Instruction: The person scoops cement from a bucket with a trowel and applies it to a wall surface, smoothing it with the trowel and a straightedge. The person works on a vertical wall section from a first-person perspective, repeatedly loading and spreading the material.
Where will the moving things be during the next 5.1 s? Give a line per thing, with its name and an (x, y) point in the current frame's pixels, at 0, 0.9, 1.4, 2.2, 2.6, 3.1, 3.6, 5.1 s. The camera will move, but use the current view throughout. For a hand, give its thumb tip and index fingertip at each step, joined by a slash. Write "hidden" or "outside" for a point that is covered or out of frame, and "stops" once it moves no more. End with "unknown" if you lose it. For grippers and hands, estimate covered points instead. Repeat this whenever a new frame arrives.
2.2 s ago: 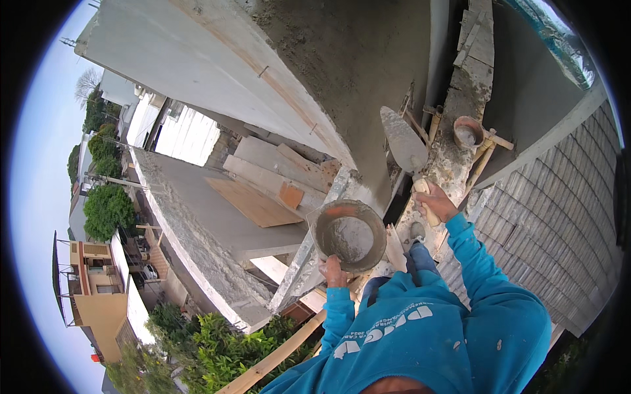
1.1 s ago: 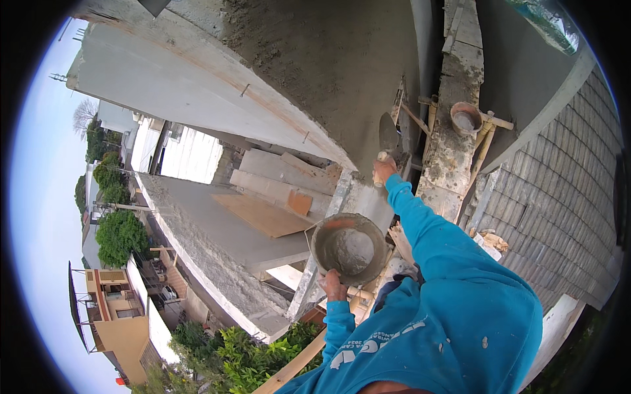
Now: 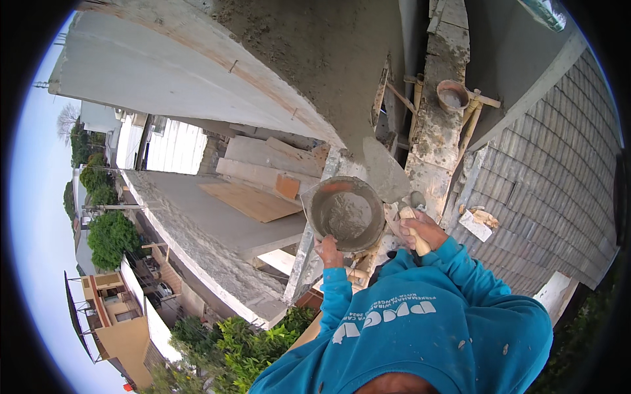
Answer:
cement-coated bucket with wire handle: (346, 214) (348, 217) (338, 213) (325, 249) (334, 225) (332, 218) (320, 245) (316, 245)
wooden-handled trowel: (395, 190) (368, 217) (375, 208) (326, 158) (351, 221) (367, 201) (330, 45) (428, 49)
left hand: (332, 237)/(324, 227) (334, 237)/(325, 226) (327, 238)/(317, 227) (319, 277)/(310, 271) (324, 249)/(316, 240) (320, 244)/(312, 236) (314, 271)/(307, 265) (309, 270)/(301, 268)
right hand: (402, 223)/(402, 221) (383, 243)/(389, 229) (398, 235)/(394, 237) (323, 180)/(328, 161) (375, 245)/(375, 233) (394, 232)/(383, 231) (315, 95)/(332, 72) (379, 81)/(394, 67)

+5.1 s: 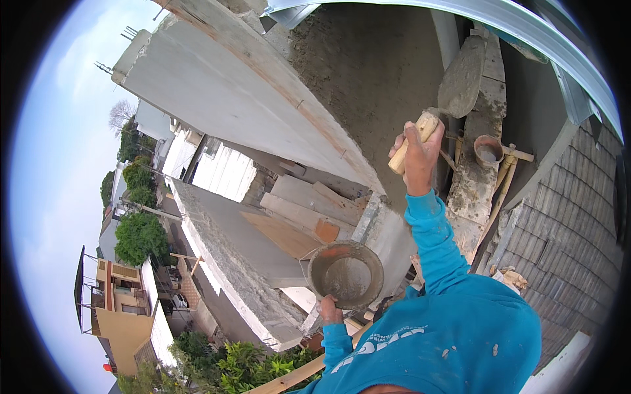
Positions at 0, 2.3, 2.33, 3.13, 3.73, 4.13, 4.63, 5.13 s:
cement-coated bucket with wire handle: (345, 276) (340, 295) (340, 297) (367, 260) (354, 259) (331, 289) (329, 322) (334, 321)
wooden-handled trowel: (446, 100) (329, 106) (332, 123) (385, 263) (376, 248) (455, 127) (336, 139) (318, 102)
left hand: (333, 298)/(326, 294) (333, 317)/(325, 312) (333, 318)/(325, 312) (361, 281)/(345, 271) (345, 283)/(338, 274) (324, 313)/(317, 308) (325, 347)/(322, 345) (329, 343)/(328, 344)
right hand: (408, 126)/(421, 116) (341, 138)/(359, 120) (339, 155)/(354, 136) (410, 279)/(409, 264) (399, 274)/(394, 270) (416, 154)/(436, 145) (317, 183)/(332, 167) (297, 130)/(305, 123)

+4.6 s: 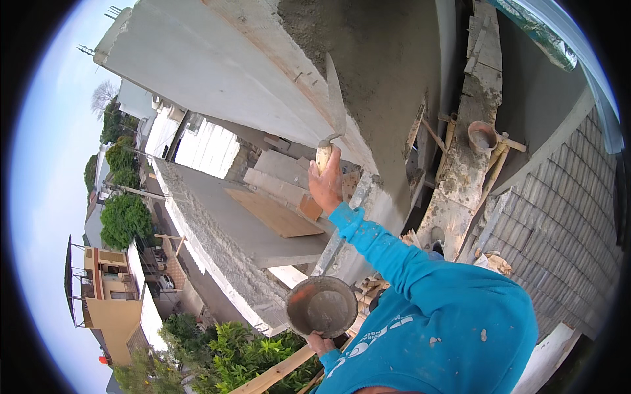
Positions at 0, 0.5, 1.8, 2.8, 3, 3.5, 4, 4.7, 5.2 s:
cement-coated bucket with wire handle: (321, 306) (327, 305) (358, 256) (342, 231) (350, 231) (353, 225) (331, 262) (324, 318) (338, 312)
wooden-handled trowel: (335, 116) (323, 75) (379, 246) (370, 230) (363, 248) (372, 244) (451, 186) (391, 146) (396, 175)
left hand: (319, 332)/(315, 330) (322, 328)/(321, 329) (352, 277)/(340, 269) (334, 255)/(314, 241) (338, 257)/(321, 242) (340, 254)/(330, 242) (321, 287)/(319, 281) (317, 341)/(313, 337) (333, 337)/(330, 331)
right hand: (313, 163)/(330, 146) (298, 106)/(306, 98) (409, 264)/(401, 250) (393, 246)/(396, 236) (388, 262)/(386, 258) (391, 270)/(392, 269) (445, 222)/(444, 218) (382, 172)/(391, 166) (383, 178)/(385, 179)

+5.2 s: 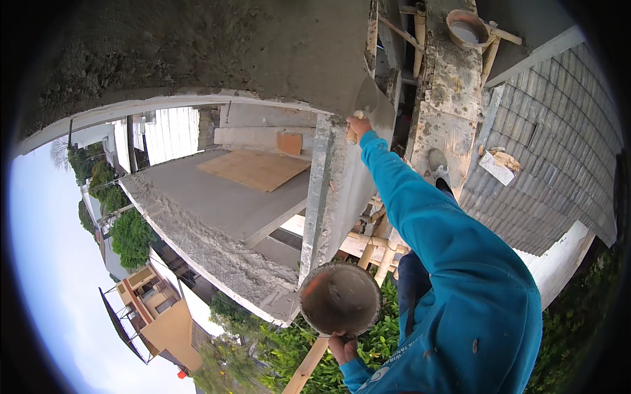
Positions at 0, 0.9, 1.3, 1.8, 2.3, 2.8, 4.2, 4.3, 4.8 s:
cement-coated bucket with wire handle: (340, 299) (329, 281) (320, 289) (329, 298) (316, 290) (325, 260) (312, 274) (314, 286) (332, 288)
wooden-handled trowel: (362, 106) (502, 81) (326, 115) (275, 110) (561, 142) (356, 243) hidden hidden outside
left hand: (342, 332)/(337, 324) (327, 315)/(323, 308) (320, 322)/(316, 313) (334, 322)/(332, 316) (322, 320)/(318, 314) (325, 290)/(313, 282) (312, 302)/(309, 299) (318, 311)/(314, 309) (346, 316)/(341, 314)
right hand: (345, 117)/(348, 116) (432, 113)/(452, 97) (294, 157)/(311, 138) (265, 150)/(268, 141) (443, 118)/(486, 111) (393, 259)/(381, 243) (481, 11)/(506, 14) outside (234, 32)/(264, 8)

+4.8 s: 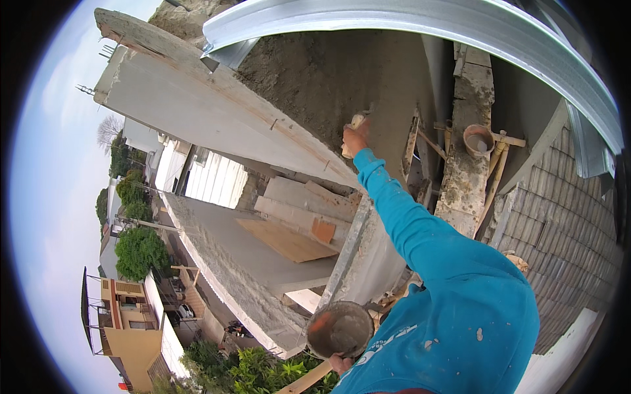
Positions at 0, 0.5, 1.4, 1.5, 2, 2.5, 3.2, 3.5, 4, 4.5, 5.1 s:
cement-coated bucket with wire handle: (339, 331) (339, 322) (342, 305) (349, 298) (358, 264) (370, 255) (381, 243) (386, 258) (390, 271) (397, 264) (394, 265)
wooden-handled trowel: (363, 106) (330, 85) (361, 263) (370, 283) (373, 274) (377, 276) (414, 210) (476, 123) (348, 118) (380, 98) (454, 87)
left hand: (344, 358)/(341, 356) (342, 347)/(337, 346) (337, 328)/(331, 323) (341, 320)/(334, 315) (347, 287)/(337, 274) (352, 277)/(341, 263) (371, 266)/(368, 263) (379, 280)/(373, 276) (383, 293)/(375, 283) (390, 285)/(384, 279) (387, 284)/(383, 282)
right hand: (343, 126)/(357, 118) (325, 104)/(322, 99) (388, 288)/(381, 271) (400, 298)/(392, 283) (400, 291)/(394, 278) (394, 298)/(394, 289) (422, 241)/(419, 235) (453, 143)/(463, 133) (352, 159)/(359, 140) (365, 119)/(374, 112) (437, 99)/(440, 94)

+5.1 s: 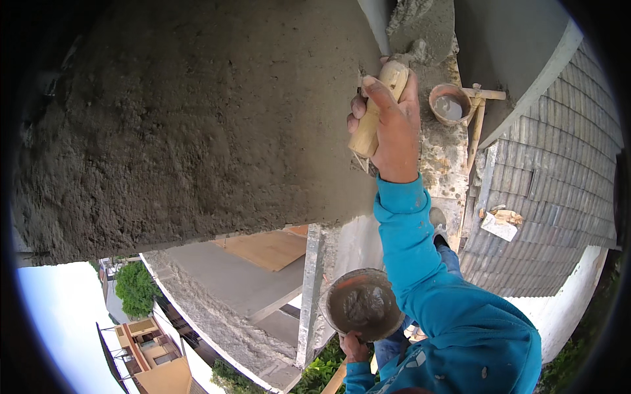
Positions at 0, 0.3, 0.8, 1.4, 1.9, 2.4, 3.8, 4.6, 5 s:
cement-coated bucket with wire handle: (363, 305) (366, 297) (369, 240) (360, 202) (373, 191) (363, 215) (357, 327) (356, 317) (364, 287)
wooden-handled trowel: (410, 51) (332, 50) (401, 226) (402, 195) (387, 213) (404, 171) (251, 18) (208, 34) (381, 257)
left hand: (358, 331)/(353, 328) (362, 329)/(354, 319) (360, 269)/(350, 259) (352, 238)/(330, 212) (350, 225)/(338, 208) (350, 251)/(350, 248) (358, 355)/(355, 351) (354, 351)/(354, 346) (354, 321)/(353, 316)
right hand: (375, 87)/(381, 71) (329, 89)/(346, 72) (436, 258)/(429, 238) (432, 220)/(434, 206) (411, 249)/(403, 239) (423, 219)/(415, 211) (232, 44)/(240, 41) (229, 84)/(236, 56) (408, 284)/(399, 265)

